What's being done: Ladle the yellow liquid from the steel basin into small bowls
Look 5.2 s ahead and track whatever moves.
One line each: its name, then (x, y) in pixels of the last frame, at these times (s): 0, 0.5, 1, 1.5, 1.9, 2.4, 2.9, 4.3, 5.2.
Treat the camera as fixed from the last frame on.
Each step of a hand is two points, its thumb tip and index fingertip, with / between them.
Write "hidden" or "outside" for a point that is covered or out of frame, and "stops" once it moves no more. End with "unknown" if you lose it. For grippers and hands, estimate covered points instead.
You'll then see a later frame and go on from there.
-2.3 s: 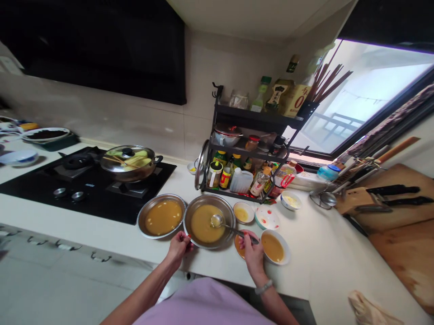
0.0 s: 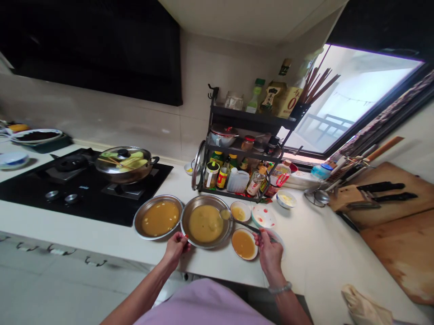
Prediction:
steel ladle with dark handle: (245, 225) (259, 222) (234, 225) (235, 230) (244, 226) (258, 222) (236, 226) (259, 222) (230, 233)
right hand: (261, 228)/(260, 230) (268, 231)/(266, 228) (243, 238)/(239, 233) (249, 232)/(246, 232) (260, 228)/(259, 229) (268, 229)/(266, 228) (246, 237)/(242, 232) (269, 229)/(269, 227) (243, 234)/(241, 235)

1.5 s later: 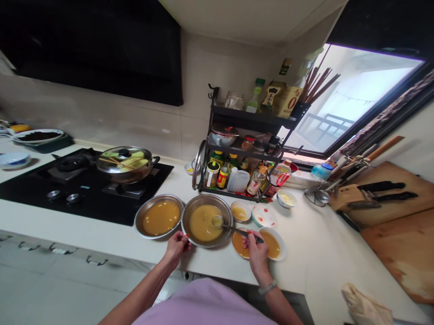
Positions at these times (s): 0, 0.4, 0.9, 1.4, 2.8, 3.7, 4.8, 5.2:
steel ladle with dark handle: (235, 229) (245, 225) (258, 221) (237, 225) (259, 222) (230, 232) (259, 220) (237, 225)
right hand: (249, 231)/(247, 231) (261, 227)/(259, 228) (269, 228)/(267, 227) (247, 236)/(243, 232) (270, 228)/(269, 227) (244, 233)/(241, 234) (265, 232)/(263, 228) (247, 236)/(242, 231)

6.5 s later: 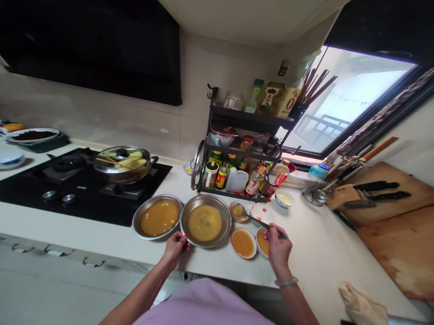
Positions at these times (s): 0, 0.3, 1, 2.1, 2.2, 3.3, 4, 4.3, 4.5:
steel ladle with dark handle: (257, 220) (255, 218) (237, 223) (238, 226) (238, 226) (244, 221) (236, 225) (238, 223) (243, 221)
left hand: (190, 235)/(183, 240) (191, 235)/(182, 239) (194, 227)/(185, 232) (191, 226)/(181, 230) stops
right hand: (271, 224)/(270, 225) (262, 232)/(258, 227) (246, 235)/(240, 229) (250, 227)/(248, 229) (251, 226)/(249, 228) (257, 227)/(253, 224) (249, 225)/(248, 226) (252, 224)/(251, 225) (258, 222)/(257, 223)

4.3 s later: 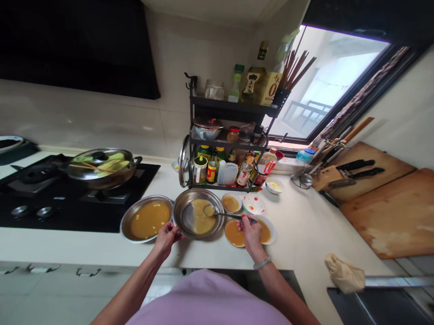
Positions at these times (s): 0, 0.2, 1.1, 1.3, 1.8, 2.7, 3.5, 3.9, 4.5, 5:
steel ladle with dark handle: (229, 215) (234, 213) (243, 204) (230, 218) (232, 218) (270, 213) (227, 222) (230, 222) (249, 213) (272, 213)
right hand: (242, 214)/(242, 215) (248, 212)/(248, 213) (253, 221)/(249, 216) (237, 227)/(234, 223) (244, 217)/(243, 219) (282, 215)/(282, 216) (234, 229)/(232, 227) (243, 221)/(242, 222) (263, 214)/(263, 215) (283, 217)/(283, 218)

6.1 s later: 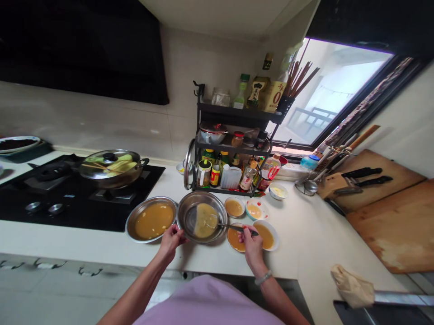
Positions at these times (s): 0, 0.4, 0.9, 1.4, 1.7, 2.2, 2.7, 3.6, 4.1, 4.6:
steel ladle with dark handle: (231, 227) (238, 223) (258, 217) (276, 218) (267, 213) (229, 227) (237, 223) (280, 220) (239, 220) (232, 226)
right hand: (244, 225)/(242, 227) (251, 223)/(251, 224) (272, 219)/(274, 221) (286, 225)/(284, 222) (275, 229)/(271, 224) (237, 233)/(234, 230) (252, 223)/(251, 224) (289, 226)/(288, 224) (251, 231)/(246, 226) (245, 226)/(244, 226)

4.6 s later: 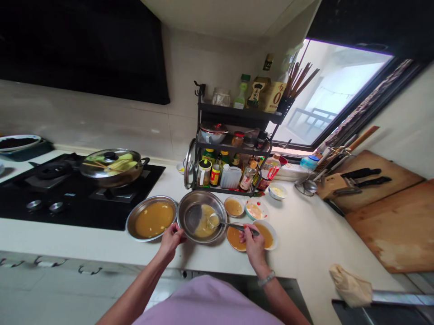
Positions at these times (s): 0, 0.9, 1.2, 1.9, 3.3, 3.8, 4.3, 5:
steel ladle with dark handle: (232, 226) (277, 218) (271, 214) (229, 227) (276, 215) (235, 220) (231, 229) (275, 217)
right hand: (245, 225)/(243, 226) (287, 220)/(287, 222) (276, 229)/(272, 224) (240, 226)/(238, 226) (284, 221)/(282, 219) (246, 230)/(241, 226) (247, 227)/(246, 229) (290, 219)/(290, 221)

